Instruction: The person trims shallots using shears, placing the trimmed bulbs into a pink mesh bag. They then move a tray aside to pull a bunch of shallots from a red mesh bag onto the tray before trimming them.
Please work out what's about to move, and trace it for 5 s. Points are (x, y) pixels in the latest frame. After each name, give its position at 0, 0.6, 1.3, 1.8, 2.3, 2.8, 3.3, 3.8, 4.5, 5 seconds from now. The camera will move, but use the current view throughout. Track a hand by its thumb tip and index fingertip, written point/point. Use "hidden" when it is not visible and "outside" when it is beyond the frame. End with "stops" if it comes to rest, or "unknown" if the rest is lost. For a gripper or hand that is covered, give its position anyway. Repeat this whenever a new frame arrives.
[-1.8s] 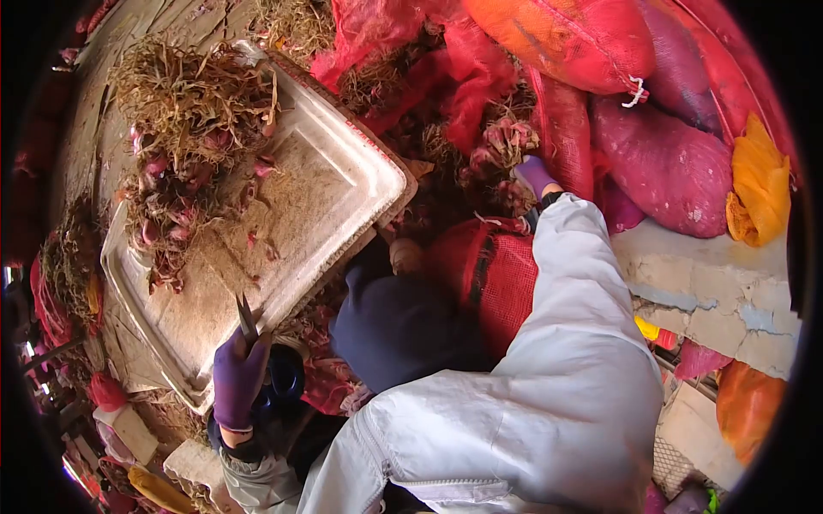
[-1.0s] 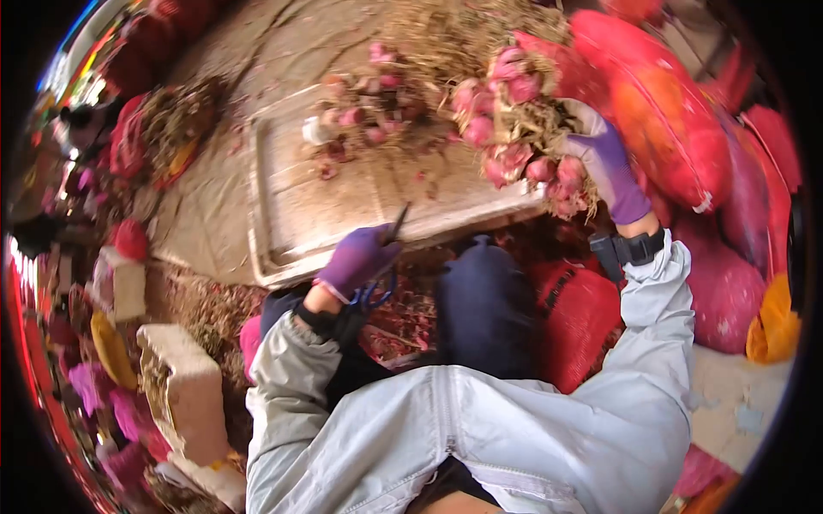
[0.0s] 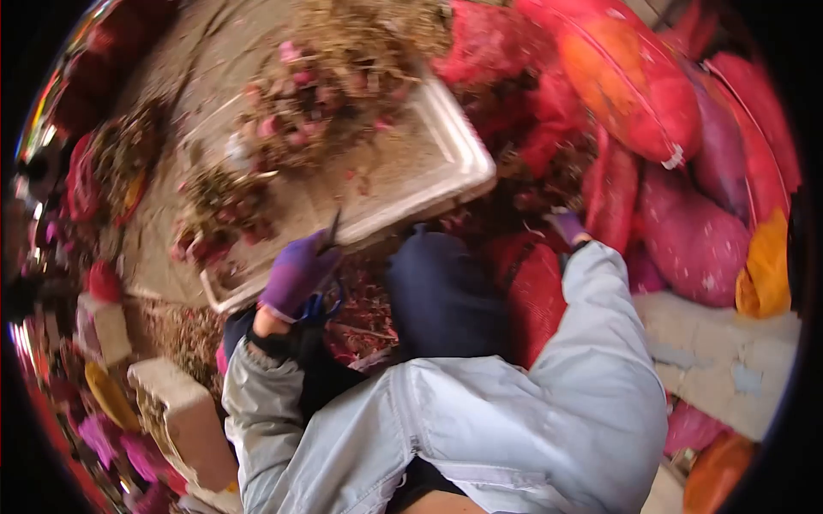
blue-handled scissors: (325, 263) (242, 176) (270, 208) (321, 261) (345, 295) (347, 313) (333, 291) (332, 279) (329, 266) (330, 252)
loose shallot bunch with pale stalks: hidden hidden hidden hidden hidden (562, 192) (504, 171) (515, 179) (379, 126) (364, 127)
crumpled white tissue: (237, 150) (225, 127) (255, 157) (315, 251) (345, 293) (370, 268) (390, 249) stops
left hand: (336, 252)/(330, 247) (233, 150)/(235, 156) (265, 176)/(261, 186) (332, 254)/(331, 249) (356, 296)/(350, 296) (364, 316)/(351, 316) (349, 294)/(339, 300) (346, 283)/(349, 278) (344, 256)/(350, 248) (346, 244)/(352, 241)
right hand: (546, 218)/(541, 218) (569, 201)/(572, 180) (531, 205)/(534, 185) (515, 229)/(513, 201) (537, 212)/(535, 206) (569, 176)/(568, 171) (502, 204)/(510, 176) (517, 192)/(526, 178) (499, 112)/(505, 102) (518, 265)/(512, 276)

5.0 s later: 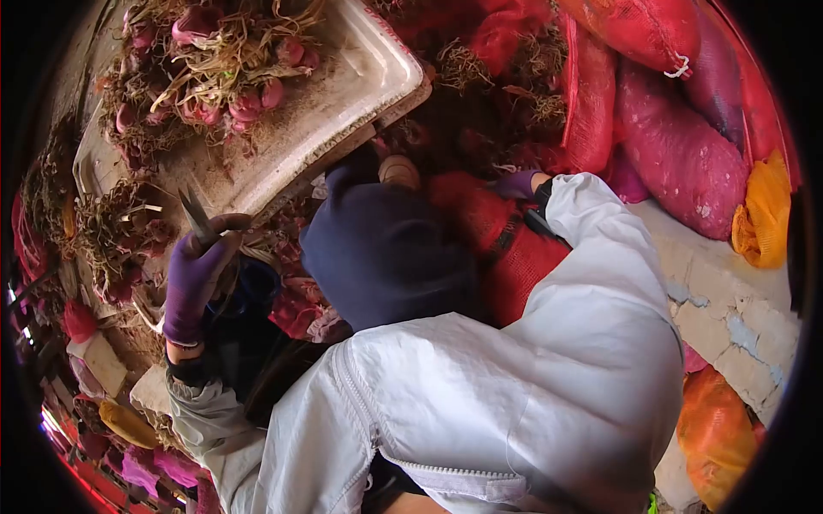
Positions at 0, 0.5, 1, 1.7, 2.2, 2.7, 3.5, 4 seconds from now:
blue-handled scissors: (219, 251) (220, 243) (220, 237) (215, 246) (229, 270) (227, 269) (202, 297) (158, 320)
small shallot cluster: hidden hidden hidden hidden (292, 51) (194, 177) (194, 177) hidden
left hand: (234, 234)/(244, 224) (233, 231)/(245, 222) (230, 227)/(242, 223) (230, 236)/(243, 226) (243, 265)/(249, 246) (241, 269)/(248, 267) (199, 285)/(217, 274) (118, 311)/(134, 279)
right hand: (477, 180)/(472, 192) (472, 180)/(479, 170) (435, 125)/(445, 108) (460, 122)/(458, 113) (404, 3)/outside (450, 111)/(445, 116) (458, 83)/(457, 72) (149, 339)/(118, 291)

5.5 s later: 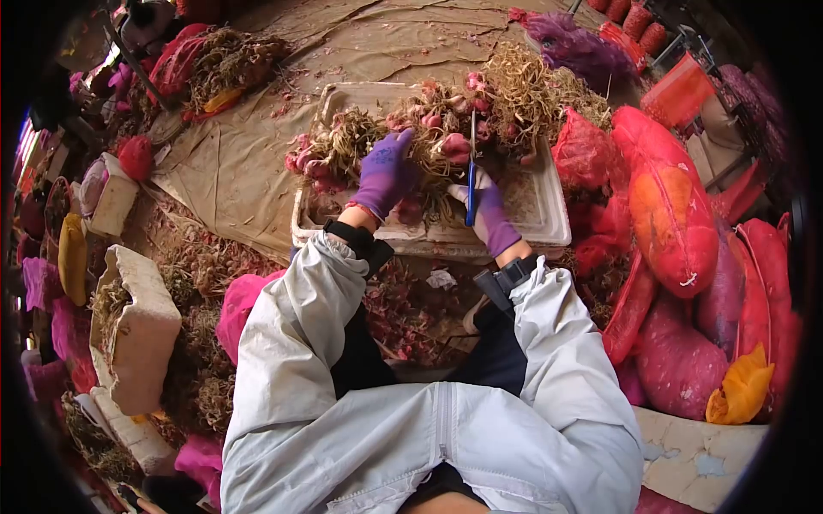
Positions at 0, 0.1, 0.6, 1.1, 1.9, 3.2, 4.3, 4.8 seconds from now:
blue-handled scissors: (472, 173) (477, 174) (464, 168) (499, 159) (478, 171) (481, 162) (491, 159) (476, 156)
loose shallot bunch with pale stalks: (447, 161) (447, 161) (444, 181) (468, 178) (464, 172) (484, 168) (476, 174) (475, 181)
small shallot cluster: (408, 203) (412, 193) (424, 198) hidden hidden hidden hidden hidden
pink shallot with short stem: hidden hidden hidden hidden hidden (447, 171) (442, 166) (429, 145)
left hand: (407, 161)/(413, 136) (411, 167)/(418, 136) (411, 168)/(420, 149) (424, 164)/(402, 111) (435, 187)/(428, 136) (431, 156)/(442, 165) (450, 180)/(464, 165) (417, 136)/(431, 145)
right hand: (451, 186)/(460, 168) (456, 183)/(465, 168) (461, 174)/(470, 149) (488, 166)/(504, 151) (454, 176)/(460, 169) (458, 165)/(469, 154) (474, 176)/(472, 149) (462, 162)/(473, 147)

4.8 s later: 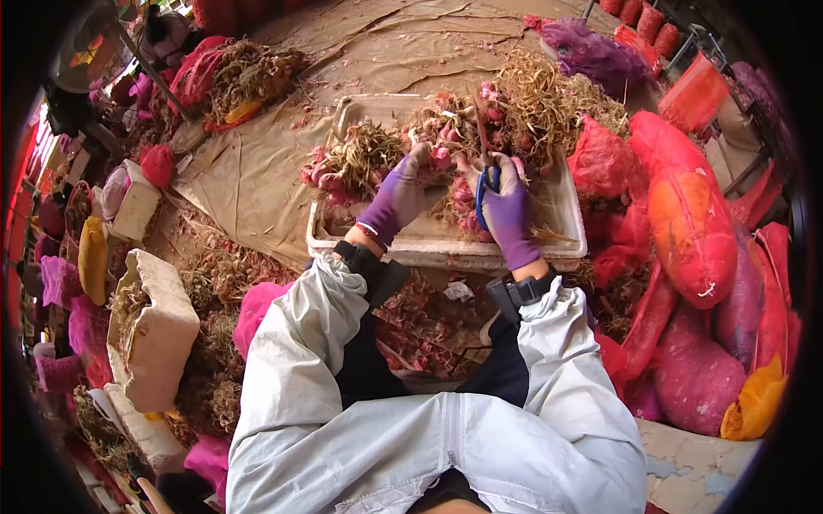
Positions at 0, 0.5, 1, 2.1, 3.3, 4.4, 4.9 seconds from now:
blue-handled scissors: (486, 167) (491, 167) (476, 192) (493, 175) (460, 184) (492, 179) (483, 179)
loose shallot bunch with pale stalks: (482, 193) (487, 201) (515, 194) stops
pink shallot with short stem: (438, 157) (450, 183) (420, 159) (452, 181) (439, 180) (455, 184) (452, 184)
left hand: (426, 149)/(441, 157) (462, 192)/(463, 183) (399, 151)/(413, 149) (465, 201)/(460, 179) (451, 172)/(448, 179) (467, 195)/(466, 175) (458, 195)/(456, 176)
right hand: (472, 173)/(482, 158) (477, 175)/(484, 156) (467, 186)/(468, 185) (476, 173)/(480, 170) (449, 197)/(463, 176) (472, 177)/(482, 169) (468, 189)/(477, 164)

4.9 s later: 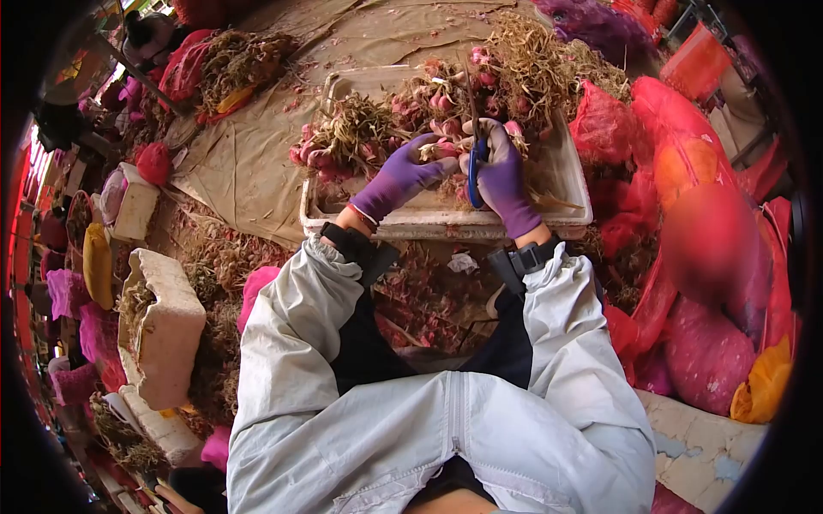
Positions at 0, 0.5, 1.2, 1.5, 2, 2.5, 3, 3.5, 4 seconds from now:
blue-handled scissors: (477, 144) (496, 143) (482, 141) (462, 146) (490, 153) (493, 143) (482, 141) (487, 142) (489, 138)
pink shallot with short stem: (444, 150) (451, 145) (409, 135) (435, 147) (432, 151) (420, 130) (446, 144) (454, 141) (423, 131)
left hand: (450, 161)/(448, 143) (449, 163)/(455, 152) (393, 121)/(412, 132) (434, 135)/(440, 154) (416, 135)/(430, 150) (433, 148)/(428, 115) (456, 163)/(451, 122) (458, 152)/(454, 130) (410, 111)/(430, 114)
right hand: (462, 155)/(470, 128) (475, 149)/(478, 133) (461, 147)/(479, 136) (446, 148)/(469, 135) (470, 144)/(470, 142) (479, 148)/(488, 144) (462, 145)/(475, 127) (469, 152)/(480, 133) (460, 143)/(483, 123)

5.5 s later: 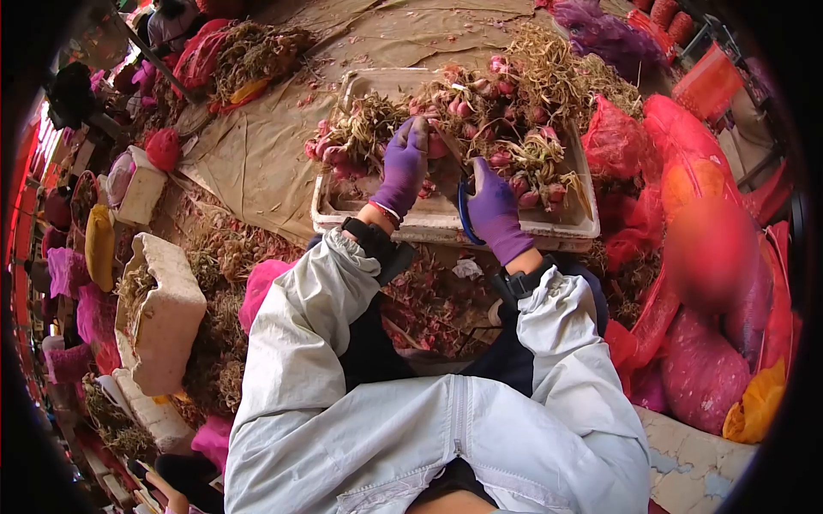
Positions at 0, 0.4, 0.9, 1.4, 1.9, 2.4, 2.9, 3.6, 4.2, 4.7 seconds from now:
blue-handled scissors: (464, 180) (479, 173) (493, 153) (500, 158) (511, 147) (503, 150) (505, 146) (497, 154) stops
pink shallot with short stem: (435, 145) (436, 143) (467, 150) (466, 151) (467, 140) (467, 150) (467, 147) (460, 145) (467, 161) (466, 155)
left hand: (421, 120)/(430, 120) (420, 121)/(436, 126) (465, 150)/(473, 146) (456, 146)/(458, 144) (452, 137)/(454, 123) (463, 153)/(468, 139) (469, 158)/(476, 141) (470, 154)/(459, 143) (476, 176)/(480, 154) (469, 167)/(471, 148)
right hand: (459, 187)/(474, 167) (457, 175)/(480, 162) (473, 162)/(489, 138) (477, 171)/(482, 152) (490, 147)/(496, 133) (479, 166)/(492, 138) (488, 162)/(499, 135) (478, 169)/(489, 138) (486, 163)/(493, 142) (473, 159)/(484, 144)

